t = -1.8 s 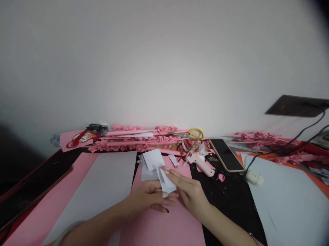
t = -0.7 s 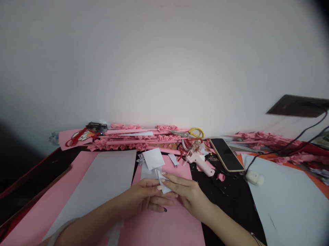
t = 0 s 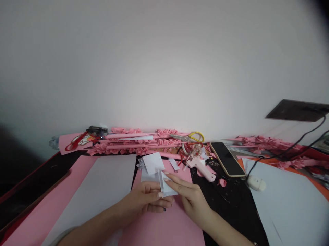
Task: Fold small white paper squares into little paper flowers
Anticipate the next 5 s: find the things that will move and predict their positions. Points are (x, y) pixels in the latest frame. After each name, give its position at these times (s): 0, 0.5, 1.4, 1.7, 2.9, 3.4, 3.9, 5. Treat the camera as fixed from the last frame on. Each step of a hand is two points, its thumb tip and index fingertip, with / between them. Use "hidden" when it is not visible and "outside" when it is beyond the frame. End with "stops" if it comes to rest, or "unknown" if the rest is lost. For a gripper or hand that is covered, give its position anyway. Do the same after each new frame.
small white paper square: (167, 186) (164, 186) (164, 184) (164, 184) (163, 185) (169, 199) (170, 196) (173, 201)
left hand: (167, 193)/(172, 192) (165, 193)/(170, 191) (163, 195)/(169, 192) (163, 195)/(168, 194) (165, 196)/(170, 193) (165, 206)/(170, 184) (165, 201)/(167, 179) (165, 206)/(170, 185)
right hand: (182, 191)/(165, 180) (178, 193)/(163, 183) (175, 195)/(161, 187) (174, 195)/(161, 188) (177, 199)/(160, 190) (169, 198)/(177, 200) (169, 190)/(177, 199) (172, 191)/(181, 203)

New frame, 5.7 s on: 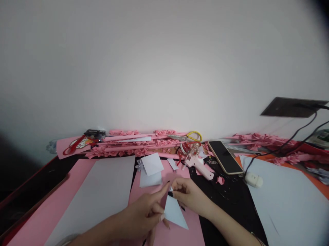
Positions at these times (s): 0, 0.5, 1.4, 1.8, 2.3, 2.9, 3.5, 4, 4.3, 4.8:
small white paper square: (174, 211) (175, 214) (162, 201) (163, 199) (165, 192) (166, 188) (162, 190) (165, 190) (165, 202) (168, 206)
right hand: (168, 194)/(175, 195) (168, 210)/(173, 208) (169, 186)/(172, 194) (174, 180)/(177, 203) (177, 179)/(179, 198) (170, 186)/(168, 191) (175, 194)/(160, 183) (170, 188)/(172, 198) (169, 195)/(171, 206) (169, 192)/(184, 202)

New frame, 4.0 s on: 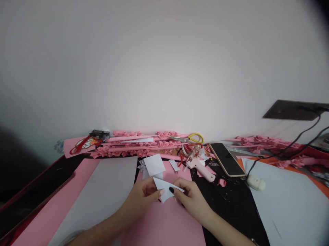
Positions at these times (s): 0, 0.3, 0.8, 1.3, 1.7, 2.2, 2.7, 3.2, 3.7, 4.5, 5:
small white paper square: (166, 189) (166, 201) (170, 205) (169, 189) (171, 189) (168, 189) (167, 190) (169, 194) (166, 192) (165, 190) (163, 186)
left hand: (165, 190)/(166, 190) (165, 196)/(165, 196) (166, 195)/(157, 200) (160, 180)/(157, 190) (162, 184)/(166, 187) (163, 185)/(163, 197) (163, 187)/(168, 185) (160, 187)/(163, 188) (165, 191)/(166, 185) (163, 186)/(167, 182) (159, 182)/(162, 178)
right hand: (171, 188)/(173, 197) (170, 195)/(172, 205) (171, 191)/(185, 202) (184, 174)/(188, 192) (173, 187)/(175, 190) (171, 187)/(172, 196) (173, 187)/(169, 187) (179, 188)/(172, 186) (171, 189)/(168, 185) (168, 191)/(168, 184) (170, 186)/(176, 189)

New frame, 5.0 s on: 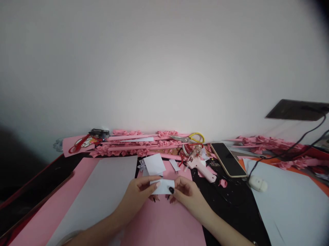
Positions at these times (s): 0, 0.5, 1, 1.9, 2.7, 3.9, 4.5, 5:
small white paper square: (163, 187) (163, 188) (163, 188) (164, 193) (163, 197) (167, 200) (165, 207) (166, 204)
left hand: (159, 183)/(162, 178) (161, 184)/(164, 180) (159, 185)/(163, 182) (162, 190)/(167, 189) (164, 194)/(161, 200) (166, 197)/(161, 203) (165, 197)/(160, 207) (164, 192)/(145, 198)
right hand: (171, 187)/(176, 190) (171, 186)/(177, 193) (171, 189)/(177, 194) (168, 192)/(170, 191) (168, 196)/(170, 195) (173, 187)/(180, 194) (171, 197)/(177, 207) (171, 191)/(179, 201)

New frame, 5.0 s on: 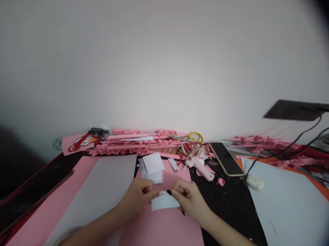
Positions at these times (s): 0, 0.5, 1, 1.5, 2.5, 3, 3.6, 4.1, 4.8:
small white paper square: (165, 201) (167, 197) (166, 190) (166, 190) (165, 193) (164, 193) stops
left hand: (163, 190)/(144, 195) (163, 209)/(161, 188) (165, 203)/(165, 191) (160, 182)/(162, 195) (164, 193)/(166, 187) (161, 188)/(159, 184) (162, 187)/(163, 186) (163, 190)/(166, 184) (163, 191)/(164, 187)
right hand: (169, 188)/(177, 198) (169, 185)/(179, 193) (172, 189)/(173, 189) (167, 189)/(170, 190) (168, 194)/(165, 190) (173, 188)/(164, 184) (170, 192)/(167, 184) (167, 190)/(165, 184) (167, 192)/(163, 185)

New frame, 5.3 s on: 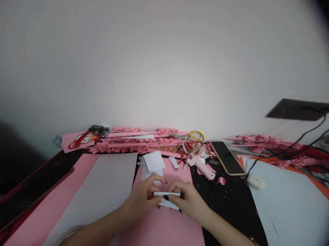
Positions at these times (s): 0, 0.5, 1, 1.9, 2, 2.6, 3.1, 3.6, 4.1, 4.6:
small white paper square: (167, 200) (168, 206) (165, 193) (163, 198) (163, 196) (166, 192) (167, 189) (167, 184) stops
left hand: (161, 199)/(164, 186) (165, 205)/(167, 193) (162, 194)/(163, 185) (161, 189)/(149, 196) (161, 189)/(146, 194) (162, 199)/(168, 185) (162, 197)/(168, 182) (159, 187)/(166, 180) (161, 181)/(167, 177) (160, 181)/(165, 178)
right hand: (167, 195)/(169, 199) (168, 196)/(182, 204) (172, 185)/(186, 194) (171, 192)/(176, 203) (170, 191)/(177, 200) (170, 183)/(175, 191) (172, 183)/(171, 183) (169, 192)/(169, 184) (173, 181)/(174, 188) (175, 180)/(170, 179)

